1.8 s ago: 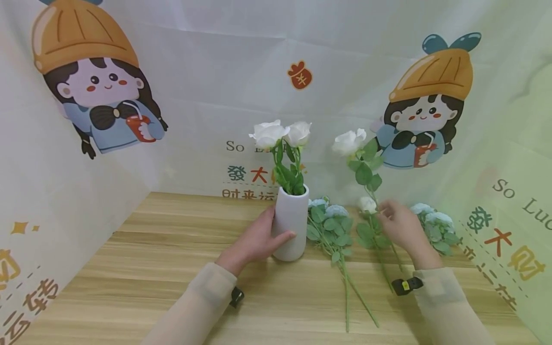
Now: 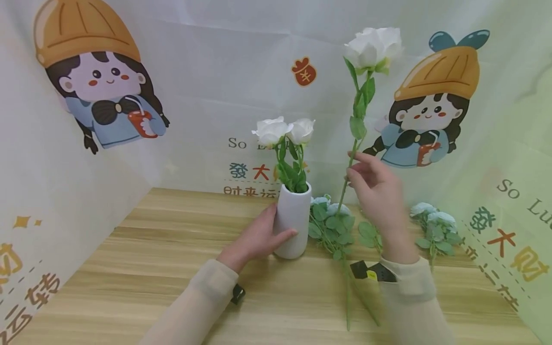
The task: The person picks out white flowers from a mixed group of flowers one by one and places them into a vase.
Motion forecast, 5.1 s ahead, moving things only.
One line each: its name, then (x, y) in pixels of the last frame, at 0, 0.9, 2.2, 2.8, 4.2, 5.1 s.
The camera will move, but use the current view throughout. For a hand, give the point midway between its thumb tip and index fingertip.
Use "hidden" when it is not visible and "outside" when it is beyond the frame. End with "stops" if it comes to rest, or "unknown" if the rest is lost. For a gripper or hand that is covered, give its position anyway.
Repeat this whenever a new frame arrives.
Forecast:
large white rose with leafy stem: (360, 113) (427, 114) (320, 157) (334, 162) stops
right hand: (337, 164) (339, 159) (307, 179) (310, 176) (350, 195) (364, 232)

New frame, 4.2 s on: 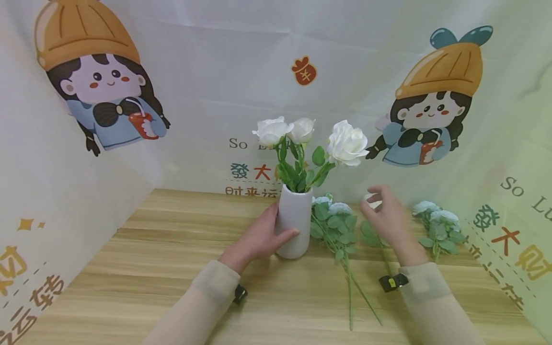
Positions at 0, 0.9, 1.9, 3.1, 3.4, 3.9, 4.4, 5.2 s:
smaller white rose with short stem: (373, 233) (377, 227) (377, 229) (379, 214) (381, 199) (384, 180) (393, 161) (390, 159)
right hand: (352, 195) (366, 231) (368, 237) (366, 224) (366, 207) (370, 193) (377, 179) (373, 183)

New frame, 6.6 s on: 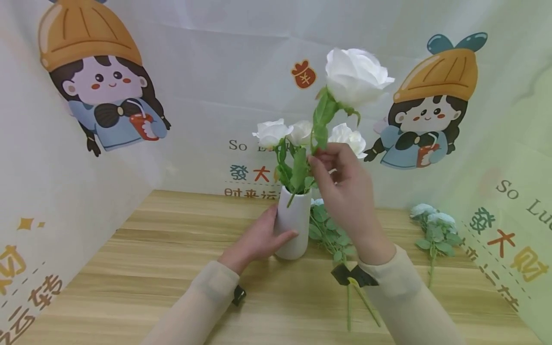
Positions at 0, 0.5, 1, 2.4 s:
smaller white rose with short stem: (320, 129) (319, 127) (305, 148) (301, 162)
right hand: (304, 159) (305, 154) (294, 171) (293, 171)

